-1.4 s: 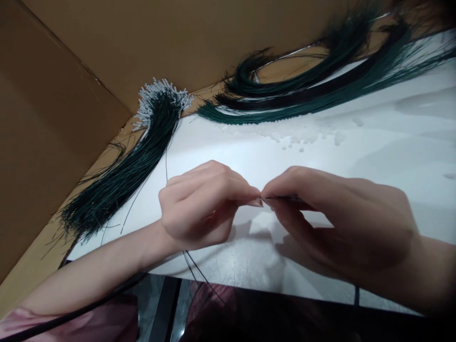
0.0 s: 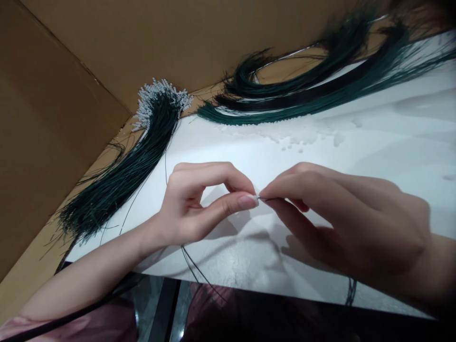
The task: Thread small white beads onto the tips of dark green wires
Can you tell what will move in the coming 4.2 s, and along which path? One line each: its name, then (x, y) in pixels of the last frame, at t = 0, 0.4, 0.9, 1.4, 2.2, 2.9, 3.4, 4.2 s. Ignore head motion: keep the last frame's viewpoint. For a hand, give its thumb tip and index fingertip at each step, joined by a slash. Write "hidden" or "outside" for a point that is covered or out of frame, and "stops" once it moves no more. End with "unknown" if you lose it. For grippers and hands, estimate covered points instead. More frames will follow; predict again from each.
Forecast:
left hand: (257, 205)/(261, 202) (260, 203)/(260, 205) (259, 203)/(257, 211) (262, 202)/(263, 208) (264, 208)/(268, 193) (258, 198)/(261, 198) (255, 198)/(259, 199) (252, 201)/(259, 205)
right hand: (283, 199)/(273, 210) (287, 202)/(278, 215) (284, 207)/(279, 217) (290, 209)/(278, 215) (267, 193)/(268, 199) (278, 196)/(265, 199) (279, 195)/(270, 204) (280, 195)/(271, 212)

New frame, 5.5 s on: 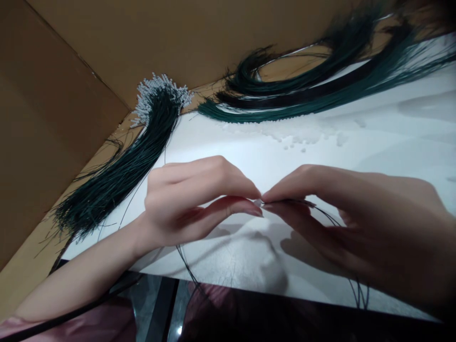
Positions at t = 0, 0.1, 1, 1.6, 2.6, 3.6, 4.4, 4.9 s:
small bunch of dark green wires: (361, 293) (361, 293) (363, 296) (364, 294) (360, 282) (345, 265) (355, 269) (357, 282)
small white bead: hidden hidden hidden hidden hidden (253, 173) (261, 179) hidden
left hand: (269, 206)/(266, 203) (266, 206)/(266, 206) (259, 203)/(264, 207) (264, 196)/(268, 208) (266, 176)/(267, 189) (255, 174)/(252, 185) (263, 181)/(260, 194) (272, 181)/(266, 193)
right hand: (277, 200)/(274, 211) (275, 199)/(272, 208) (286, 198)/(272, 210) (286, 192)/(274, 204) (293, 148)/(276, 167) (283, 184)/(263, 185) (270, 181)/(275, 192) (269, 179)/(277, 191)

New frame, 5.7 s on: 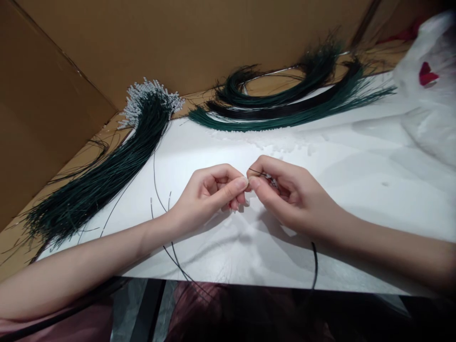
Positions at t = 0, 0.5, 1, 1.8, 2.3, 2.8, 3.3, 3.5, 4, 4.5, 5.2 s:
small bunch of dark green wires: (316, 264) (315, 265) (310, 261) (311, 261) (309, 262) (311, 262) (313, 264) (316, 267) (318, 268) (322, 272) (322, 269)
small white bead: hidden hidden (248, 183) (247, 191) (245, 195) (247, 192) (245, 194) (245, 195) hidden hidden (245, 194)
left hand: (249, 184)/(248, 193) (250, 186)/(247, 193) (245, 182)/(241, 195) (244, 197)/(252, 197) (242, 199)/(248, 197) (246, 199)/(255, 198) (245, 197)/(250, 203) (242, 199)/(248, 199) (248, 200)/(246, 199) (243, 201)/(249, 197) (241, 196)/(247, 197)
right hand: (251, 182)/(256, 194) (249, 184)/(255, 194) (251, 189)/(253, 188) (250, 188)/(254, 194) (254, 196)/(252, 201) (260, 193)/(251, 205) (259, 197)/(250, 203) (262, 196)/(247, 201) (264, 195)/(249, 201) (270, 201)/(258, 210) (259, 197)/(251, 203)

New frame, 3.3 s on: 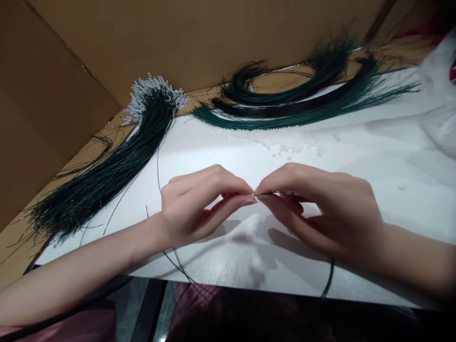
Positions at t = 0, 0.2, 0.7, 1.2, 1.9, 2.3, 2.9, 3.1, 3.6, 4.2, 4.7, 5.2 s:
small bunch of dark green wires: (331, 275) (332, 277) (335, 278) (338, 282) (341, 281) (340, 282) (342, 282) (343, 283) (343, 281) (342, 280) (344, 281) (338, 277)
right hand: (268, 199)/(260, 206) (271, 198)/(256, 202) (274, 197)/(258, 203) (278, 204)/(267, 213) (268, 199)/(261, 205) (266, 202)/(257, 206) (279, 207)/(259, 212) (279, 207)/(258, 209) (265, 195)/(256, 199) (264, 192)/(258, 197) (263, 195)/(260, 203) (258, 193)/(260, 198)

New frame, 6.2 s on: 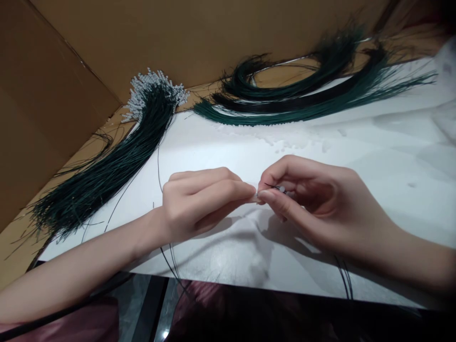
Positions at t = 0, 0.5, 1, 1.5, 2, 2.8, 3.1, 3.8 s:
right hand: (258, 199)/(265, 198) (258, 205)/(268, 201) (256, 201)/(269, 198) (257, 199)/(266, 200) (257, 202)/(267, 198) (256, 208)/(268, 201) stops

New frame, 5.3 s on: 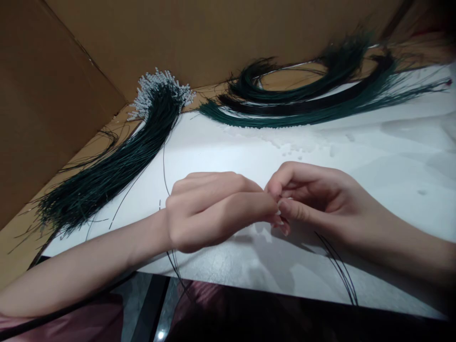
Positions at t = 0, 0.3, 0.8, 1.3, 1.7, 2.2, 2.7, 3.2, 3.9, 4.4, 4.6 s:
small bunch of dark green wires: (344, 276) (342, 274) (362, 286) (364, 285) (358, 284) (358, 284) (356, 283) (356, 284) (355, 283) stops
left hand: (260, 211)/(281, 216) (259, 208)/(280, 209) (265, 213)/(268, 206) (261, 203)/(261, 203) (267, 192)/(266, 194) (269, 188)/(268, 194) (267, 188)/(265, 195) (266, 191)/(264, 197) (270, 187)/(267, 194) (262, 195)/(273, 199) (262, 192)/(269, 200)
right hand: (265, 213)/(275, 207) (264, 209)/(278, 209) (283, 198)/(280, 204) (284, 197)/(279, 207) (273, 191)/(276, 196) (274, 189)/(277, 197) (279, 187)/(277, 195) (276, 190)/(274, 195) (276, 188)/(277, 194) (272, 191)/(275, 196) (270, 192)/(273, 197)

